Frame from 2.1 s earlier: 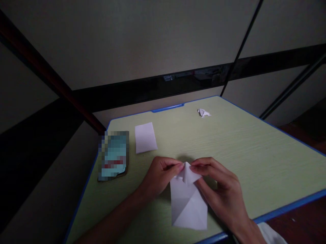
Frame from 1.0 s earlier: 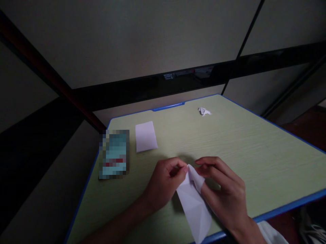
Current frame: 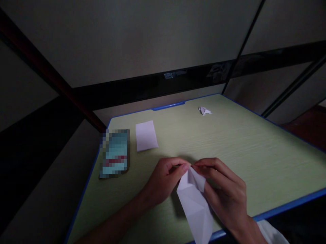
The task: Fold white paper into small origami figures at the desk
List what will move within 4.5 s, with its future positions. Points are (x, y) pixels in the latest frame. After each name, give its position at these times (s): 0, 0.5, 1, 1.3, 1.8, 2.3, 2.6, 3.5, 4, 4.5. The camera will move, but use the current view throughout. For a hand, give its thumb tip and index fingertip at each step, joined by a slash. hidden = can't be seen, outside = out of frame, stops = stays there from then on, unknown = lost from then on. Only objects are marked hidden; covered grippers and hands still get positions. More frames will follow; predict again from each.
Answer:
white origami paper: (196, 202) (195, 201) (192, 201) (190, 200) (182, 191) (183, 183) (186, 184) (190, 187) (193, 192) (191, 193)
left hand: (189, 166)/(196, 172) (189, 168)/(194, 174) (188, 166)/(191, 173) (186, 165)/(189, 172) (181, 160)/(184, 165) (181, 160)/(185, 161) (185, 163)/(187, 163) (187, 163)/(192, 163) (188, 164)/(194, 168) (187, 165)/(192, 172)
right hand: (203, 174)/(192, 175) (203, 174)/(192, 175) (200, 174)/(188, 170) (194, 176)/(185, 171) (185, 177)/(177, 162) (190, 175)/(181, 163) (184, 182)/(185, 165) (193, 169)/(192, 173) (195, 167)/(194, 176) (195, 172)/(200, 181)

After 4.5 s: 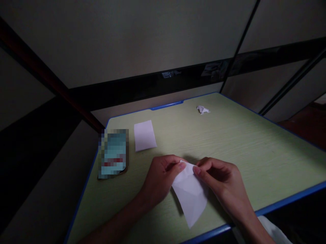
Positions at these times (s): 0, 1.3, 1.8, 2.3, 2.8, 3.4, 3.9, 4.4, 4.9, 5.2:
white origami paper: (190, 191) (192, 210) (194, 198) (191, 191) (190, 192) (187, 190) (184, 183) (191, 197) (192, 161) (200, 161)
left hand: (186, 164)/(191, 170) (193, 181)/(185, 189) (186, 168)/(185, 184) (187, 171)/(190, 178) (188, 171)/(187, 179) (185, 169)/(181, 178) (182, 165)/(173, 172) (185, 183)/(175, 183) (175, 154)/(169, 162) (195, 177)/(190, 181)
right hand: (194, 170)/(199, 180) (189, 171)/(192, 182) (194, 163)/(200, 178) (198, 161)/(203, 175) (190, 170)/(196, 180) (189, 172)/(191, 182) (196, 166)/(210, 187) (193, 169)/(208, 186) (199, 164)/(209, 148) (202, 159)/(209, 147)

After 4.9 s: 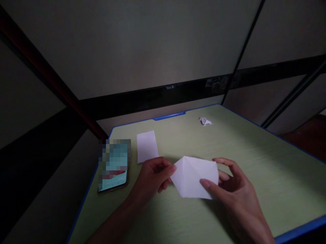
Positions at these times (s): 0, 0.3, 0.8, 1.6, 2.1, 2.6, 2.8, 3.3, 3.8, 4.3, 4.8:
white origami paper: (195, 178) (204, 178) (196, 183) (201, 196) (198, 201) (201, 195) (200, 192) (202, 195) (198, 189) (205, 200) (207, 201)
left hand: (179, 169)/(172, 177) (199, 196)/(194, 200) (187, 177)/(184, 185) (193, 185)/(193, 185) (195, 182)/(195, 190) (195, 182)/(191, 194) (191, 179)/(186, 194) (193, 178)/(190, 195) (188, 178)/(188, 188) (197, 187)/(200, 203) (198, 192)/(199, 207)
right hand: (203, 181)/(213, 163) (206, 176)/(213, 162) (194, 183)/(195, 177) (202, 178)/(202, 191) (197, 180)/(191, 189) (199, 177)/(198, 187) (191, 188)/(195, 194) (193, 187)/(197, 197) (210, 180)/(204, 171) (200, 181)/(202, 189) (199, 180)/(201, 189)

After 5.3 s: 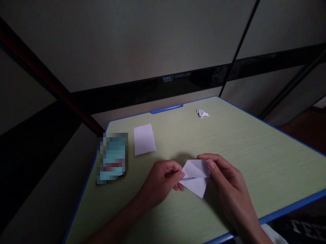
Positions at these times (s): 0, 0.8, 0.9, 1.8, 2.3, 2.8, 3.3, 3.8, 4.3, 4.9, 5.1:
white origami paper: (195, 177) (196, 186) (196, 188) (193, 186) (188, 177) (188, 184) (190, 193) (192, 197) (190, 195) (182, 176) (184, 177)
left hand: (185, 175)/(185, 180) (191, 174)/(190, 189) (192, 174)/(192, 191) (189, 175)/(191, 186) (180, 163)/(185, 168) (182, 166)/(184, 173) (186, 172)/(190, 182) (190, 176)/(193, 187) (187, 174)/(190, 183) (176, 161)/(179, 167) (176, 163)/(181, 168)
right hand: (205, 161)/(198, 160) (196, 176)/(195, 176) (196, 175)/(196, 176) (196, 176)/(194, 179) (194, 174)/(188, 164) (198, 174)/(194, 179) (189, 181)/(192, 190) (192, 175)/(199, 194) (190, 173)/(197, 193) (193, 173)/(196, 191) (187, 178)/(193, 188)

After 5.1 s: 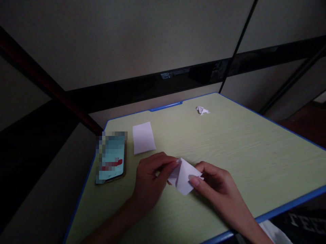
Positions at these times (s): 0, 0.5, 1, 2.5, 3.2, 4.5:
white origami paper: (184, 176) (185, 177) (182, 174) (195, 196) (191, 194) (185, 181)
left hand: (175, 162)/(181, 167) (179, 161)/(179, 167) (176, 160)/(176, 165) (191, 172)/(188, 187) (191, 175)/(185, 186) (182, 164)/(177, 180)
right hand: (187, 177)/(194, 187) (190, 179)/(206, 195) (192, 170)/(198, 189) (195, 178)/(207, 205) (193, 173)/(196, 188) (189, 175)/(192, 185)

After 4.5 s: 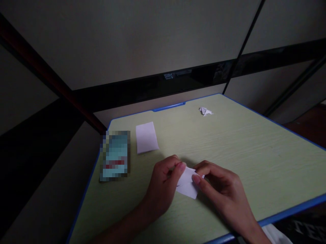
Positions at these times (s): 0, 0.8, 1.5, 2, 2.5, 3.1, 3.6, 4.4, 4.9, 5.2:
white origami paper: (188, 182) (189, 176) (191, 177) (191, 179) (197, 177) (197, 186) (191, 190) (198, 184) (193, 185) (190, 182)
left hand: (185, 164)/(180, 180) (192, 168)/(188, 171) (194, 169)/(191, 171) (193, 172)/(189, 177) (193, 170)/(193, 181) (188, 178)/(187, 187) (187, 174)/(186, 186) (191, 175)/(188, 186) (191, 172)/(184, 189) (188, 169)/(182, 184)
right hand: (193, 175)/(195, 185) (192, 178)/(190, 175) (196, 174)/(198, 176) (193, 177)/(199, 178) (204, 168)/(214, 179) (197, 172)/(199, 184) (193, 175)/(196, 188) (199, 170)/(199, 182) (195, 171)/(191, 181) (195, 172)/(185, 173)

